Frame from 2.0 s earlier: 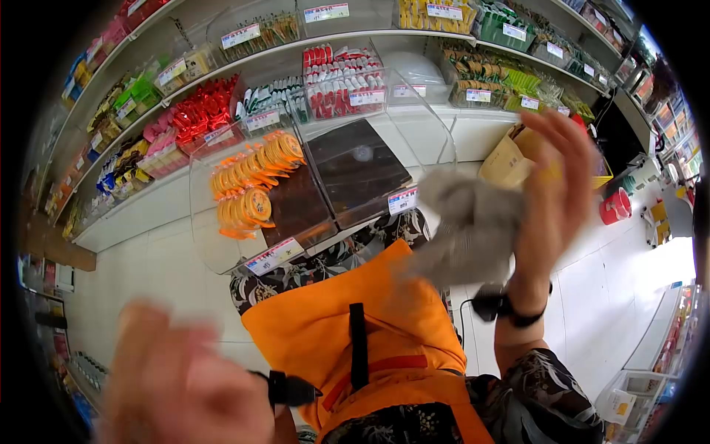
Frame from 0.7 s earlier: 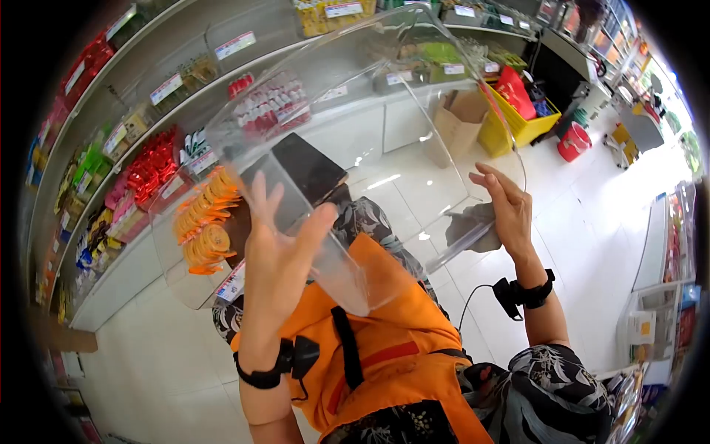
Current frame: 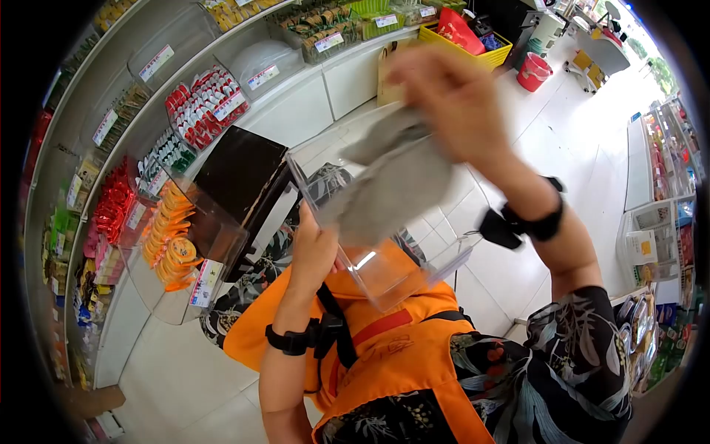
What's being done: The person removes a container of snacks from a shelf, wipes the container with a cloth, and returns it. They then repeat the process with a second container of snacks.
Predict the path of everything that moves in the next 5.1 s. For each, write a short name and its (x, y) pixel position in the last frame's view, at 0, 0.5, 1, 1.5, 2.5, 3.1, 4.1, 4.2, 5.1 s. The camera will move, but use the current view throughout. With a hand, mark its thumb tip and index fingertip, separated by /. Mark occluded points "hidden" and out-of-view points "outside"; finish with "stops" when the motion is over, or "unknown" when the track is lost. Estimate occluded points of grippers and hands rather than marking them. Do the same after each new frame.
grey cloth: (394, 178) (338, 199) (323, 205) (390, 269) (374, 224) (342, 207) (392, 161) (403, 177) (374, 254)
empty clear plastic bin: (383, 205) (382, 204) (377, 206) (382, 216) (388, 213) (383, 212) (385, 219) stops
left hand: (330, 226)/(319, 201) (327, 224)/(306, 194) (325, 230)/(308, 201) (326, 236)/(312, 201) (329, 228)/(312, 200) (321, 237)/(309, 204) (321, 243)/(308, 217) (325, 246)/(312, 221) (334, 238)/(315, 213)
right hand: (403, 85)/(396, 90) (349, 220)/(328, 203) (334, 209)/(313, 191) (390, 287)/(375, 299) (388, 270)/(372, 270) (352, 247)/(336, 232) (395, 190)/(389, 173) (408, 210)/(401, 193) (380, 239)/(366, 231)

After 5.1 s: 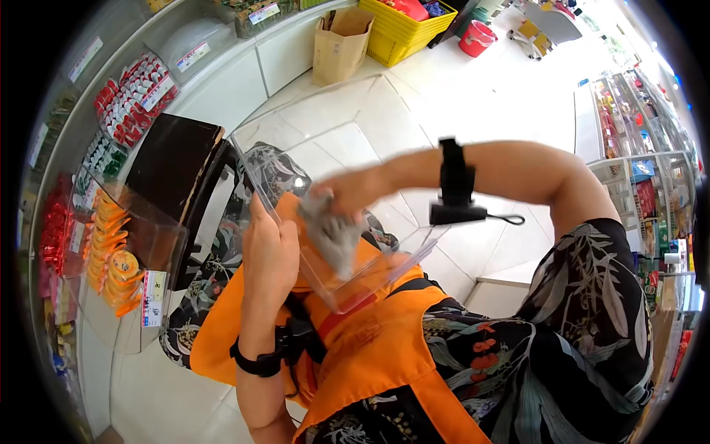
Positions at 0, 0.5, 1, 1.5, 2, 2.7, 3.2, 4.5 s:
grey cloth: (330, 231) (322, 191) (327, 257) (282, 183) (353, 159) (286, 192) (322, 286) (405, 232)
empty clear plastic bin: (338, 191) (333, 193) (334, 190) (336, 191) (337, 196) (335, 196) (334, 200) (298, 138)
left hand: (283, 220)/(257, 194) (277, 221)/(252, 199) (275, 222)/(256, 199) (272, 221)/(248, 195) (270, 228)/(256, 210) (269, 232)/(250, 214) (267, 235)/(254, 213) (252, 230)/(206, 200)
right hand: (335, 213)/(317, 207) (326, 195)/(311, 188) (354, 286)/(326, 280) (288, 182)/(267, 175) (350, 162)/(336, 151) (292, 193)/(276, 164) (340, 297)/(332, 292) (388, 184)/(382, 205)

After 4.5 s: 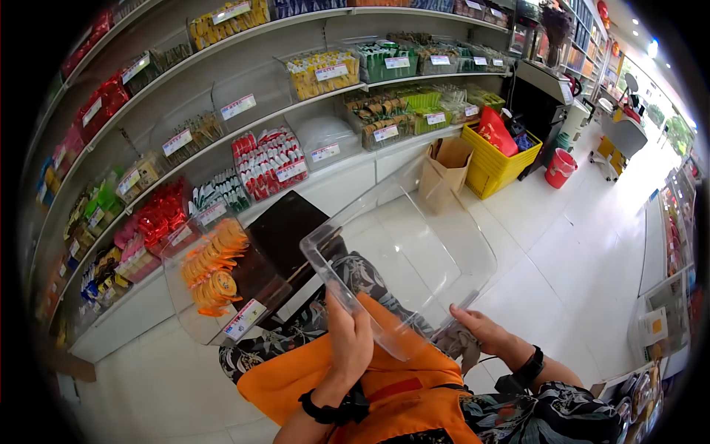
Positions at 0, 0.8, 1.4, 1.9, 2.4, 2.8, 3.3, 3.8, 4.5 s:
grey cloth: (458, 343) (430, 331) (412, 271) (371, 237) (356, 227) (365, 199) (419, 153) (480, 286) (590, 148)
empty clear plastic bin: (402, 258) (377, 255) (360, 191) (312, 195) (318, 187) (326, 175) (355, 132) (399, 162) (527, 88)
clear bin of orange-wrapped round biscuits: (224, 275) (224, 275) (224, 275) (224, 275) (224, 275) (221, 281) (227, 280) (223, 252) (335, 77)
left hand: (357, 306)/(333, 276) (331, 314)/(292, 284) (239, 411)/(241, 408) outside outside (188, 338)/(210, 347) (191, 313)/(193, 320) (177, 280)/(185, 289) (274, 0)/(277, 28)
right hand: (454, 304)/(447, 321) (421, 303)/(409, 300) (401, 241)/(392, 240) (350, 216)/(349, 223) (346, 206)/(344, 217) (363, 177)/(355, 190) (409, 136)/(404, 145) (474, 245)/(474, 233) (585, 127)/(578, 136)

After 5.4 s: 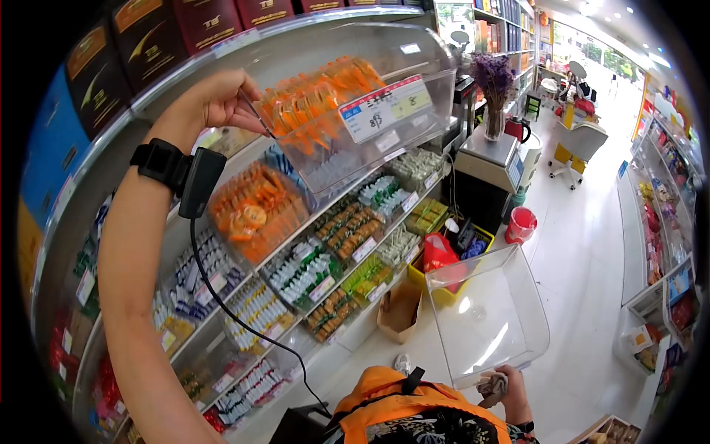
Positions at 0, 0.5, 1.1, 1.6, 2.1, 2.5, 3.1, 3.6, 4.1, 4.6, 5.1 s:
grey cloth: (494, 388) (503, 326) (527, 264) (513, 264) (509, 244) (507, 228) (486, 190) (464, 180) (436, 136) (406, 130) (375, 119)
empty clear plastic bin: (488, 316) (496, 261) (514, 214) (495, 215) (489, 200) (475, 186) (438, 152) (400, 134) (374, 76) (348, 77) (330, 71)
clear bin of orange-wrapped round biscuits: (349, 109) (365, 77) (349, 58) (347, 66) (348, 67) (354, 63) stops
left hand: (256, 90)/(259, 102) (318, 56)/(314, 68) (314, 44)/(309, 54) (310, 54)/(305, 61) (316, 49)/(303, 61) (316, 51)/(311, 59) (400, 149)/(378, 150) (398, 179)/(365, 163) (312, 101)/(291, 97) (275, 89)/(268, 95) (262, 62)/(249, 61)
right hand: (502, 368)/(493, 372) (511, 306)/(505, 311) (528, 251)/(525, 254) (515, 250)/(508, 255) (510, 230)/(507, 234) (502, 217)/(502, 219) (479, 174)/(475, 179) (452, 157)/(446, 173) (426, 122)/(410, 126) (390, 115)/(375, 116) (361, 102)/(351, 88)

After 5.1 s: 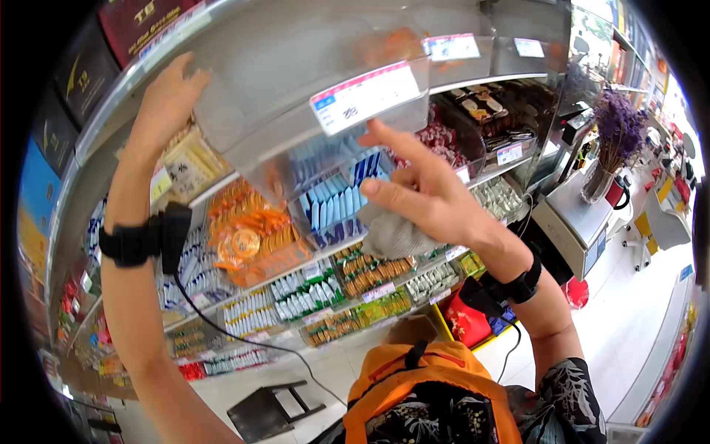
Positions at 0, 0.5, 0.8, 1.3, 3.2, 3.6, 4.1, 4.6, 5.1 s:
grey cloth: (396, 231) (396, 236) (432, 261) (453, 271) hidden hidden hidden (216, 166) (178, 176)
empty clear plastic bin: (311, 100) (329, 80) (318, 75) (300, 73) hidden (292, 79) stops
clear bin of pale yellow cracker packs: (186, 164) (186, 164) (186, 164) (186, 164) hidden (132, 179) (126, 182) (127, 184) (95, 227)
left hand: (203, 69)/(198, 61) (289, 120)/(275, 116) (279, 119)/(267, 116) (282, 110)/(278, 105) unknown
right hand: (372, 191)/(375, 127) (365, 198)/(365, 143) (411, 229)/(404, 183) (441, 239)/(433, 199) unknown

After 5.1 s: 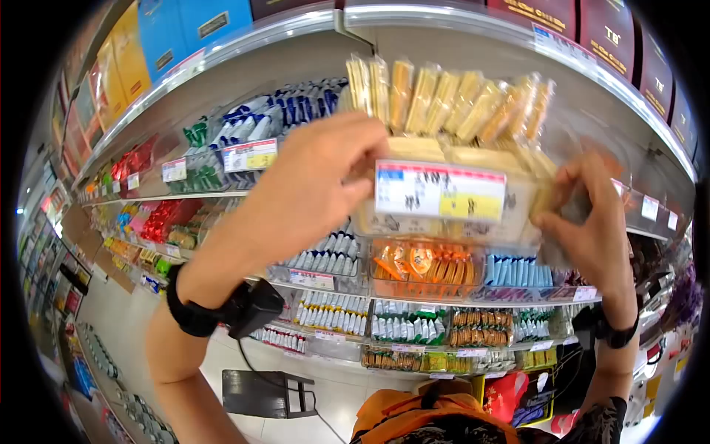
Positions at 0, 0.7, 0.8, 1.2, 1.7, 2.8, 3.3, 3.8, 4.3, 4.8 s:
grey cloth: (568, 211) (564, 324) (560, 341) (550, 356) (544, 415) hidden (297, 417) (303, 427) outside outside
clear bin of pale yellow cracker packs: (453, 155) (439, 229) (456, 254) (524, 331) outside (250, 422) (253, 387) (256, 390) (256, 401) outside
left hand: (365, 187)/(374, 165) (290, 178)/(365, 191) (303, 174)/(367, 187) (352, 260)/(374, 233) (350, 415)/(356, 372) (228, 434)/(232, 424) (230, 402)/(232, 393) (238, 410)/(238, 403) (229, 423)/(233, 418) outside/(389, 443)
right hand: (548, 222)/(566, 189) (548, 315)/(573, 300) (547, 324)/(574, 312) (539, 343)/(558, 338) (532, 402)/(551, 403) outside (282, 418)/(278, 414) (286, 428)/(281, 421) outside outside

